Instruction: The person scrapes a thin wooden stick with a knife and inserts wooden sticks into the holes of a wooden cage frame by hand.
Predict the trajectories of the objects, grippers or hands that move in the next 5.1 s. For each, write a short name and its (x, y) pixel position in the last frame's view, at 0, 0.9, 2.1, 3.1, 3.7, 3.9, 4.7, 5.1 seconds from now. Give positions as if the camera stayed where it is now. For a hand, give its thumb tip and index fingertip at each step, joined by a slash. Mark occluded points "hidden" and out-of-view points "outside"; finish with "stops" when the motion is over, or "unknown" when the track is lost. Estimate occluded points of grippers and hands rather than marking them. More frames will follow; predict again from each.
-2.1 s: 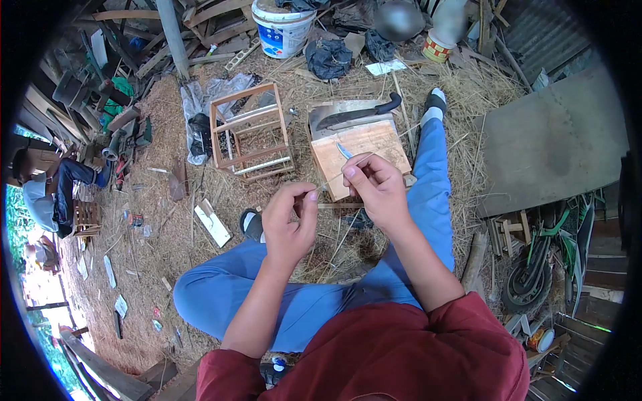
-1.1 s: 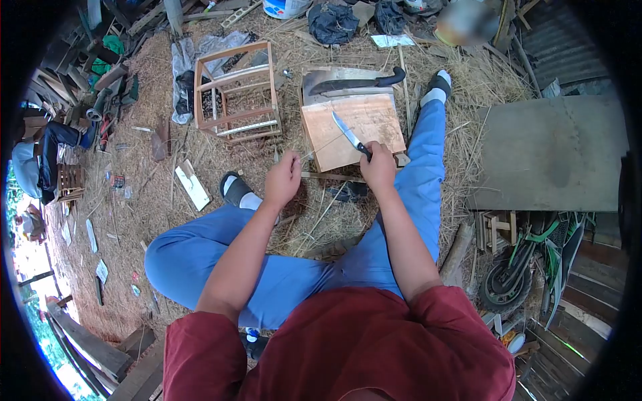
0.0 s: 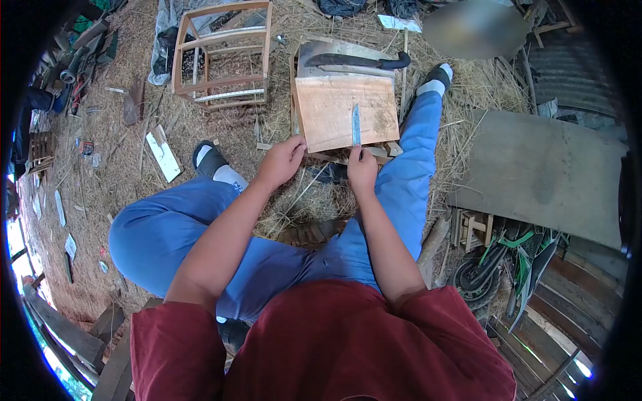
small black-handled knife: (356, 135) (351, 137) (348, 132) (348, 133) (339, 136) (350, 134) (331, 138) (317, 141)
right hand: (356, 145)/(355, 156) (345, 146)/(343, 156) (348, 143)/(347, 154) (352, 144)/(350, 155) (340, 147)/(340, 158) (348, 144)/(348, 155) (337, 149)/(335, 161) (320, 152)/(321, 163)

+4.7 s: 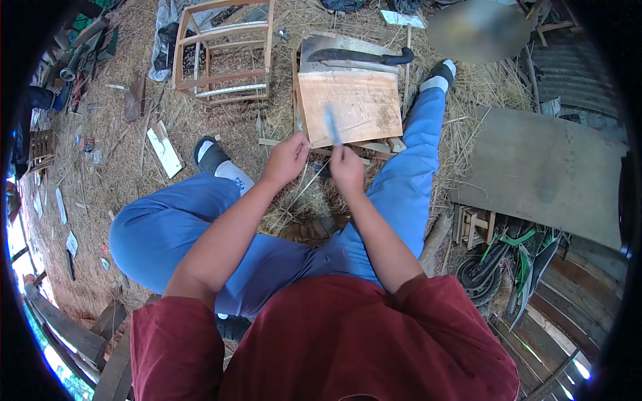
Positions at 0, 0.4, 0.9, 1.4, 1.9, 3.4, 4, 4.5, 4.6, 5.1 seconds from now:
small black-handled knife: (334, 133) (320, 136) (346, 128) (342, 128) (351, 127) (340, 133) (346, 132) (330, 136) (355, 130) (348, 134)
right hand: (340, 144)/(338, 157) (323, 148)/(324, 159) (348, 140)/(348, 151) (344, 141)/(345, 151) (354, 138)/(353, 147) (343, 143)/(346, 153) (348, 142)/(349, 153) (336, 148)/(338, 159) (355, 140)/(355, 150) (348, 143)/(348, 154)

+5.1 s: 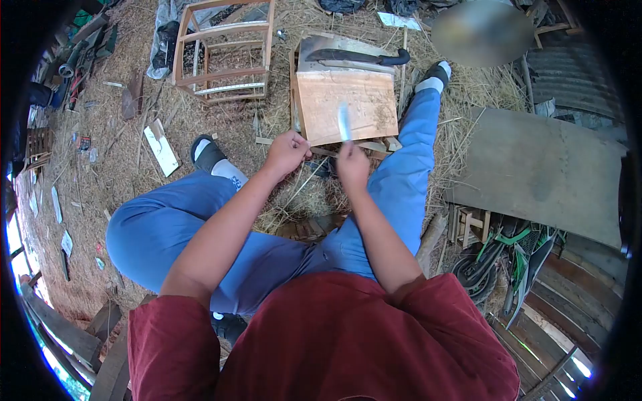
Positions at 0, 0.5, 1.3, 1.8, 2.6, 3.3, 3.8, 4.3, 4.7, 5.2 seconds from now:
small black-handled knife: (345, 132) (327, 133) (331, 131) (327, 135) (346, 125) (359, 117) (341, 116) (350, 120) (314, 140) (315, 141)
thin wooden stick: (339, 133) (339, 133) (338, 131) (340, 130) (329, 131) (303, 119) (322, 145) (328, 135) stops
left hand: (309, 143)/(306, 146) (308, 143)/(305, 148) (308, 142)/(305, 148) (307, 142)/(304, 148) (296, 140)/(294, 141) (286, 115)/(285, 114) (314, 149)/(313, 149) (300, 146)/(296, 145) stops
right hand: (345, 141)/(345, 153) (333, 144)/(335, 154) (331, 142)/(332, 151) (335, 144)/(337, 155) (345, 135)/(345, 146) (348, 132)/(348, 136) (329, 136)/(331, 143) (343, 136)/(344, 144) (320, 154)/(328, 154) (322, 152)/(331, 154)

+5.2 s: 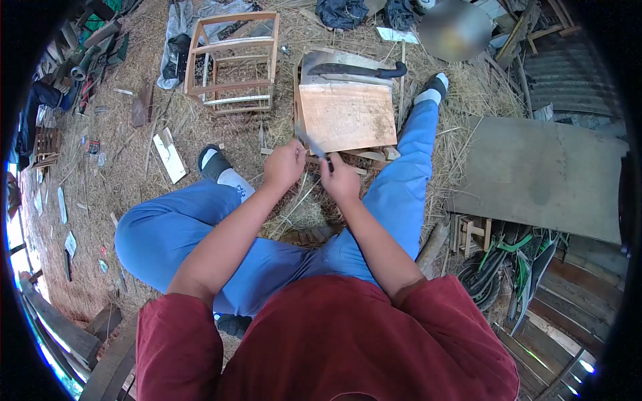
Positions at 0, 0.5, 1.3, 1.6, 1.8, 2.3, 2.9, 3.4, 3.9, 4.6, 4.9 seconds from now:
small black-handled knife: (317, 149) (323, 146) (325, 142) (327, 142) (327, 142) (322, 150) (345, 118) (350, 121) stops
thin wooden stick: (331, 143) (332, 143) (333, 144) (333, 143) (335, 144) (331, 147) (302, 135) (288, 128) (277, 137) (275, 147) (251, 98)
left hand: (303, 152)/(299, 153) (303, 153)/(299, 153) (304, 153)/(300, 154) (303, 152)/(299, 153) (302, 153)/(299, 153) (302, 153)/(298, 154) (296, 121)/(298, 121) (278, 109)/(280, 107) (256, 99)/(261, 100) (161, 94)/(168, 92) (167, 71)/(170, 74)
right hand: (323, 161)/(332, 163) (326, 159)/(335, 162) (329, 155)/(337, 158) (326, 158)/(335, 161) (331, 154)/(339, 158) (327, 161)/(334, 161) (351, 138)/(358, 129) (313, 142)/(312, 145) (283, 154)/(286, 157) (272, 145)/(273, 145) (252, 96)/(253, 98)

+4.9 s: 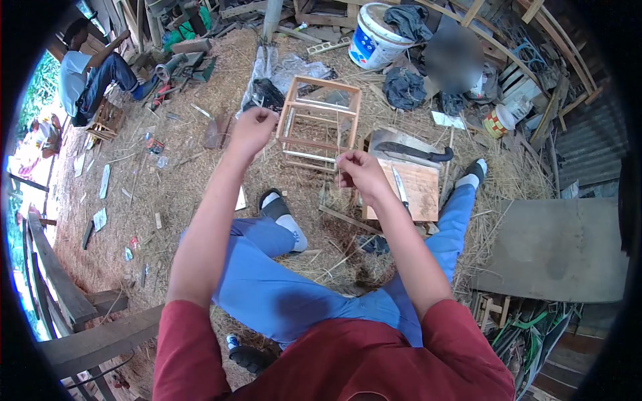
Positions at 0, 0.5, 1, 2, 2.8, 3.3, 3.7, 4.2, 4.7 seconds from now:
thin wooden stick: (338, 160) (299, 123) (300, 124) (332, 149) (451, 173) (588, 240) (589, 299) hidden hidden
wooden cage frame: (319, 122) (319, 122) (323, 118) (330, 129) (363, 139) (507, 247) (514, 276) (541, 255) (548, 275)
left hand: (276, 115)/(274, 118) (279, 123)/(280, 125) (282, 127)/(283, 128) (306, 117)/(305, 123) (347, 87)/(334, 81) (529, 121)/(500, 84) (547, 216)/(543, 148) (553, 190)/(596, 184) (579, 209)/(603, 191)
right hand: (339, 160)/(339, 161) (298, 117)/(301, 119) (298, 119)/(301, 122) (330, 141)/(324, 134) (446, 192)/(447, 169) (536, 291)/(567, 284) (567, 305)/(599, 298) (586, 283)/(615, 255) unknown

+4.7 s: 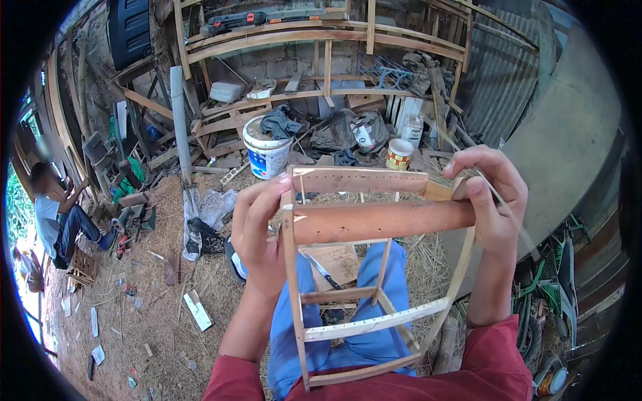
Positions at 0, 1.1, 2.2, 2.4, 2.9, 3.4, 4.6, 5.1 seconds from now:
thin wooden stick: (487, 188) (423, 132) (428, 160) (449, 187) (432, 191) (413, 236) (418, 221) (419, 224)
wooden cage frame: (371, 261) (371, 272) (322, 242) (317, 225) (314, 237) (293, 290) (292, 300) (295, 300)
left hand: (299, 207)/(286, 182) (316, 216)/(295, 193) (209, 211)/(235, 203) (207, 165)/(231, 172) (212, 172)/(225, 190) (224, 182)/(254, 191) (228, 181)/(258, 205) (229, 179)/(252, 209)
right hand: (466, 179)/(460, 157) (447, 108)/(431, 119) (430, 154)/(414, 153) (427, 184)/(410, 180) (454, 198)/(430, 189) (411, 246)/(405, 236) (395, 226)/(395, 216) (397, 228)/(399, 219)

